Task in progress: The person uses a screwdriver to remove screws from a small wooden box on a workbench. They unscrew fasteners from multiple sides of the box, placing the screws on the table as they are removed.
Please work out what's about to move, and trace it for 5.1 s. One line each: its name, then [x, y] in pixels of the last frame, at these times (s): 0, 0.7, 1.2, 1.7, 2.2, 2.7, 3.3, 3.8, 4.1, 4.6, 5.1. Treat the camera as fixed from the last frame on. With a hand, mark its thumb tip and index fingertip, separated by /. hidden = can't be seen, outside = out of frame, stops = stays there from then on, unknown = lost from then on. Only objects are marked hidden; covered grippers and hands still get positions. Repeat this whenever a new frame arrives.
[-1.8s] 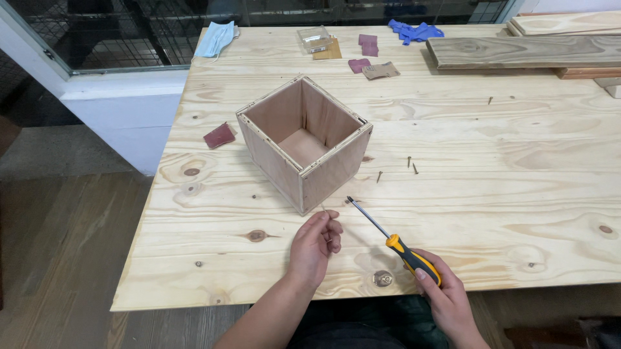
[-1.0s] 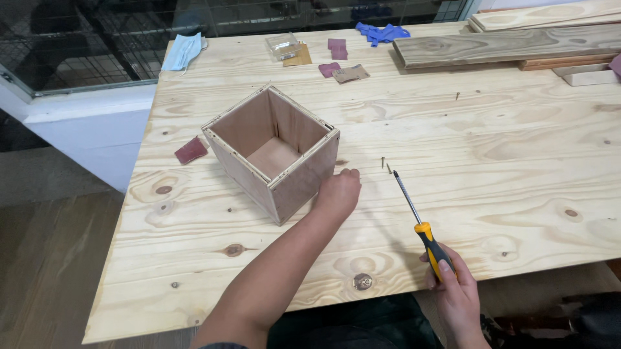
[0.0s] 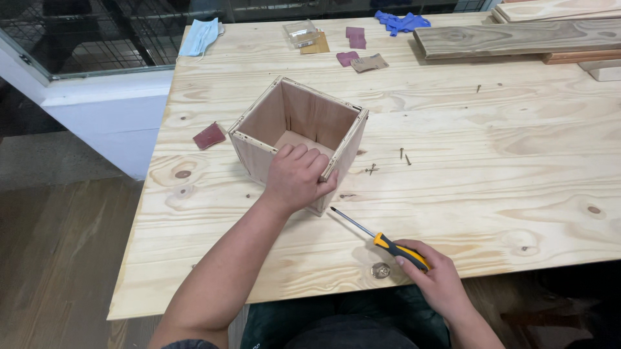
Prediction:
yellow and black screwdriver: [382, 240] [378, 237] [377, 237] [370, 239] [369, 239] [364, 241] [360, 246] stops
left hand: [335, 168]/[316, 171] [334, 167]/[319, 168] [334, 173]/[320, 168] [363, 233]/[365, 242] [364, 234]/[361, 244] [363, 231]/[362, 237] [360, 237]/[358, 240] [360, 239]/[357, 242] stops
right hand: [397, 259]/[394, 246] [399, 250]/[388, 241] [384, 254]/[391, 234] [385, 260]/[388, 255] [394, 268]/[396, 248] [395, 275]/[394, 256] [396, 267]/[386, 262] [384, 280]/[386, 264] [392, 270]/[381, 268] [382, 282]/[384, 261] [389, 276]/[384, 262]

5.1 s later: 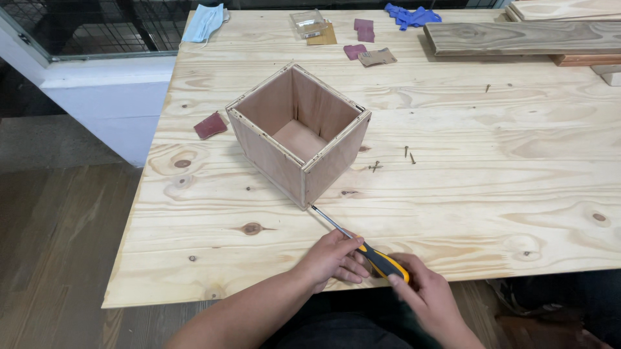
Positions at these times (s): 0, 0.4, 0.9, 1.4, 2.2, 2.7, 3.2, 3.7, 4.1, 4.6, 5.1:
yellow and black screwdriver: [360, 244] [358, 245] [360, 246] [360, 247] [361, 247] [347, 251] [271, 250] [278, 249] [284, 246] [286, 250] [367, 237]
small metal screw: hidden hidden hidden hidden [310, 208] [310, 208] [308, 209] [313, 209] [311, 210] [390, 177] [405, 165]
left hand: [363, 238]/[359, 244] [362, 239]/[358, 243] [363, 238]/[359, 243] [362, 238]/[359, 245] [351, 231]/[349, 235] [315, 230]/[332, 240] [257, 198]/[261, 228] [268, 197]/[271, 225] [274, 196]/[276, 223] [279, 199]/[281, 228] [356, 197]/[362, 221]
right hand: [392, 277]/[387, 262] [395, 275]/[386, 265] [383, 291]/[395, 256] [388, 286]/[388, 261] [397, 279]/[395, 256] [398, 274]/[385, 256] [310, 207]/[305, 218] [317, 207]/[323, 223] [310, 211]/[318, 221] [390, 179]/[397, 185] [396, 230]/[371, 233]

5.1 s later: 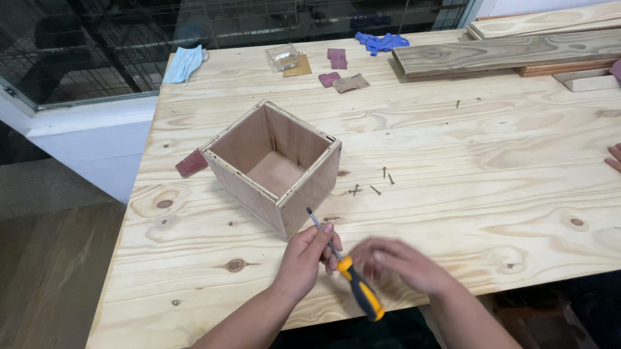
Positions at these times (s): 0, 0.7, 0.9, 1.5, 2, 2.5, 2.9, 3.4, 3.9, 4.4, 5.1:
yellow and black screwdriver: [345, 265] [391, 201] [392, 203] [392, 202] [392, 203] [393, 201] [396, 207] [400, 206] [403, 204] [407, 204] [409, 203]
left hand: [331, 225]/[340, 248] [327, 174]/[312, 176] [329, 176]/[313, 178] [329, 175]/[313, 178] [329, 177]/[314, 176] [376, 199]/[381, 194] [385, 202]/[393, 199] [399, 202]/[398, 201] [405, 202]/[407, 195] [416, 207]/[416, 200] [414, 199]/[415, 209]
right hand: [371, 256]/[349, 260] [415, 214]/[400, 213] [415, 217]/[399, 217] [418, 210]/[402, 229] [417, 219]/[405, 213] [425, 226]/[424, 202] [418, 233]/[419, 222] [425, 240]/[428, 217] [434, 237]/[430, 218] [441, 236]/[437, 213] [444, 228]/[437, 209]

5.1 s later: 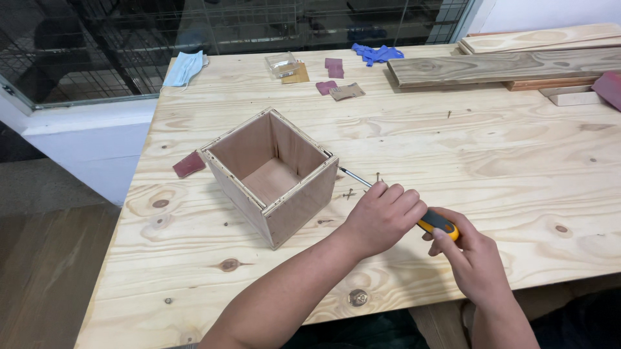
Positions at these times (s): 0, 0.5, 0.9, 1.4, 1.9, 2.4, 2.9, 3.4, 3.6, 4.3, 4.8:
yellow and black screwdriver: [404, 207] [403, 205] [404, 205] [404, 205] [402, 206] [398, 205] [400, 208] [405, 208] [406, 227] [254, 215] [262, 215]
left hand: [408, 202]/[409, 212] [414, 213]/[417, 202] [419, 214]/[415, 203] [415, 210]/[409, 206] [400, 198]/[404, 206] [397, 198]/[400, 205] [397, 200]/[402, 203] [386, 219]/[376, 204] [394, 232]/[395, 214] [275, 203]/[267, 183] [284, 209]/[276, 207]
right hand: [436, 231]/[430, 213] [434, 237]/[434, 212] [435, 234]/[435, 211] [429, 233]/[431, 213] [425, 231]/[432, 204] [423, 223]/[416, 213] [416, 229]/[422, 212] [421, 226]/[428, 212] [410, 252]/[419, 236] [345, 165]/[338, 176] [358, 174]/[356, 180]

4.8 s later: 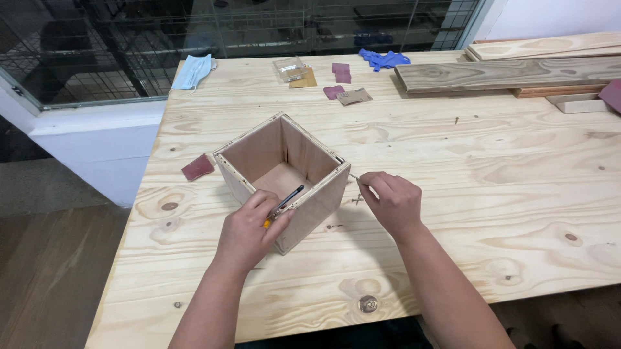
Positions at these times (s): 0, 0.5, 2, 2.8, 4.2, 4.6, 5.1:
yellow and black screwdriver: [270, 219] [264, 226] [266, 229] [291, 219] [370, 190] [360, 146] [393, 176]
small open wooden box: [282, 179] [282, 180] [282, 177] [286, 185] [281, 188] [296, 187] [294, 192]
small metal screw: [354, 176] [376, 190] hidden hidden hidden hidden hidden
left hand: [292, 213]/[283, 211] [284, 222]/[286, 209] [284, 222]/[285, 211] [303, 228]/[301, 212] [268, 223]/[260, 213] [339, 225]/[334, 206] [331, 214]/[326, 196]
right hand: [365, 179]/[364, 184] [366, 197]/[371, 191] [342, 155]/[337, 153] [347, 170]/[349, 149] [365, 199]/[352, 210] [356, 151]/[346, 162] [382, 187]/[377, 190]

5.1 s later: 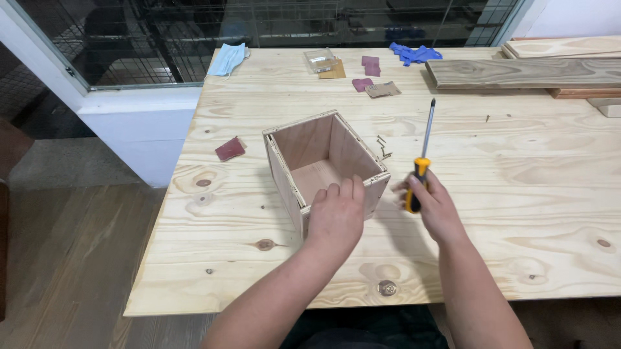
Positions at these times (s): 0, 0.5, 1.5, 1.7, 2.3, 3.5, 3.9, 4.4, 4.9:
yellow and black screwdriver: [422, 166] [447, 210] [442, 216] [445, 215] [437, 216] [446, 210] stops
left hand: [358, 199]/[354, 181] [366, 199]/[373, 166] [361, 202]/[371, 168] [362, 202]/[371, 168] [447, 217]/[450, 224] [446, 202]/[454, 209] [447, 200]/[454, 207] [444, 200]/[451, 203] [446, 202]/[449, 203]
right hand: [410, 176]/[404, 179] [465, 225]/[453, 220] [462, 226]/[447, 231] [460, 227]/[460, 216] [474, 249]/[480, 226] [466, 249]/[483, 217] [472, 245]/[483, 212] [483, 234]/[481, 213] [479, 238]/[482, 219]

